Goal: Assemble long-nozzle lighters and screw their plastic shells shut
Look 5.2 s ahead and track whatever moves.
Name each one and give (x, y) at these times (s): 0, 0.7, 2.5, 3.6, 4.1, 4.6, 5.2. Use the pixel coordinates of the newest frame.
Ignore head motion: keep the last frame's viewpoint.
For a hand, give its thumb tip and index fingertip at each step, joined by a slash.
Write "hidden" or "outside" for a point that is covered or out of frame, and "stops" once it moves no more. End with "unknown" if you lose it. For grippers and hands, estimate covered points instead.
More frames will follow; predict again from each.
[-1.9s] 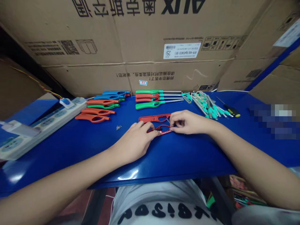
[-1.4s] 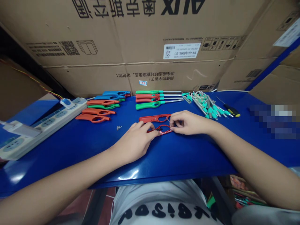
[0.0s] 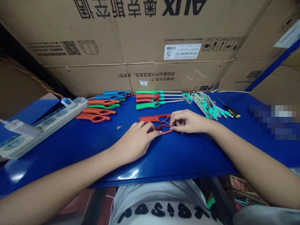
small green plastic trigger: hidden hidden hidden (181, 114) (183, 114) (176, 115) (163, 130)
right hand: (173, 129)/(172, 130) (178, 118)/(174, 119) (200, 99)/(203, 99) (185, 110)/(183, 112) (181, 107)/(182, 109) (180, 118)/(183, 118) (170, 129)/(169, 132)

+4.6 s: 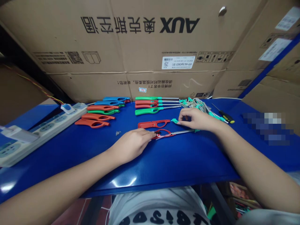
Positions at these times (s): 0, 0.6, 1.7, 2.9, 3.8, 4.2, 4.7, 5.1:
red lighter shell half with metal nozzle: (160, 134) (155, 137) (153, 140) (161, 138) (161, 138) (159, 139) (156, 140) (156, 140)
small green plastic trigger: (174, 121) (162, 135) (158, 139) stops
clear lighter gas tank with white valve: hidden hidden hidden (194, 107) (193, 107) (178, 109) (159, 131) (156, 130)
left hand: (151, 140)/(158, 137) (154, 140)/(160, 133) (154, 144)/(157, 136) (154, 144)/(164, 138) (154, 144)/(164, 139) (155, 140)/(162, 132) (160, 136)/(164, 129) (156, 134)/(160, 130)
right hand: (178, 123)/(181, 124) (168, 135)/(168, 137) (165, 140)/(167, 144) (191, 111)/(196, 108) (190, 110)/(194, 111) (174, 113)/(179, 113) (159, 135)/(160, 135) (160, 139)/(160, 138)

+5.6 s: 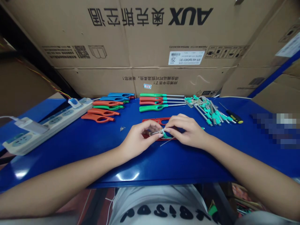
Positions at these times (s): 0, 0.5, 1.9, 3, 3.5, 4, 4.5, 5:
clear lighter gas tank with white valve: (158, 132) (160, 133) (162, 135) (163, 135) (164, 137) (162, 135) (163, 136) (163, 139)
left hand: (163, 135)/(162, 131) (165, 137)/(162, 132) (165, 139)/(165, 133) (166, 140)/(166, 134) (165, 143)/(167, 135) (163, 140)/(164, 135) (164, 140)/(164, 135) (164, 145)/(165, 141)
right hand: (166, 131)/(167, 132) (165, 137)/(164, 130) (167, 137)/(166, 133) (168, 137)/(168, 134) (170, 141)/(167, 135) (169, 142)/(166, 133) (168, 140)/(167, 136) (169, 146)/(167, 138)

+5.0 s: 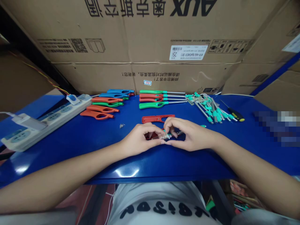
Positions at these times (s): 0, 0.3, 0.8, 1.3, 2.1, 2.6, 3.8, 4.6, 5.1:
left hand: (164, 143)/(164, 138) (165, 141)/(167, 137) (165, 141)/(168, 136) (164, 141)/(169, 136) (165, 136)/(162, 133) (166, 139)/(162, 136) (165, 139)/(168, 134) (166, 138)/(163, 135) (166, 139)/(161, 137)
right hand: (169, 143)/(167, 135) (169, 140)/(166, 135) (168, 141)/(168, 135) (169, 143)/(168, 136) (167, 137)/(168, 134) (166, 136)/(167, 137) (170, 130)/(168, 133) (168, 133)/(170, 138) (165, 135)/(168, 137)

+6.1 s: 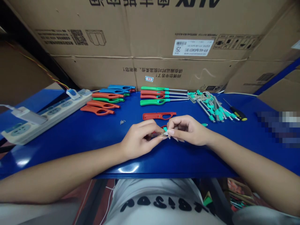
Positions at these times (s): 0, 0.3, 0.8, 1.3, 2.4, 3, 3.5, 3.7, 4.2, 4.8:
clear lighter gas tank with white valve: (164, 134) (165, 135) (166, 138) (165, 138) (164, 128) (166, 128) (169, 133) (170, 140) stops
left hand: (166, 137)/(163, 136) (165, 139)/(164, 137) (162, 140)/(164, 138) (162, 139)/(163, 138) (169, 130)/(170, 134) (168, 132)/(172, 136) (167, 136)/(179, 132) (167, 140)/(181, 136) stops
right hand: (167, 136)/(171, 136) (168, 137)/(171, 138) (167, 142)/(172, 142) (164, 141)/(170, 141) (169, 127)/(169, 127) (171, 130)/(164, 123) (170, 131)/(167, 124) (172, 138)/(167, 129) stops

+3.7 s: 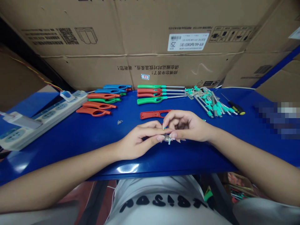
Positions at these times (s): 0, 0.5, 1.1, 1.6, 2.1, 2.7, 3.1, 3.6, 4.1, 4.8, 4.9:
clear lighter gas tank with white valve: (167, 138) (167, 139) (167, 140) (166, 140) (157, 123) (160, 127) (151, 125) (148, 129) (152, 122) (155, 124) (155, 124)
left hand: (165, 138)/(178, 134) (165, 137)/(178, 133) (164, 138)/(179, 132) (164, 137)/(178, 132) (159, 122)/(164, 120) (161, 126)/(162, 125) (157, 127)/(157, 125) (155, 134)/(156, 130) (158, 121)/(155, 124) (158, 122)/(157, 126) (158, 122)/(157, 126)
right hand: (170, 137)/(164, 128) (169, 137)/(164, 127) (170, 139)/(164, 128) (169, 138)/(164, 128) (169, 116)/(166, 115) (166, 125)/(165, 125) (169, 134)/(167, 130) (166, 134)/(165, 135) (163, 131)/(162, 129) (163, 127)/(163, 129) (163, 127)/(163, 129)

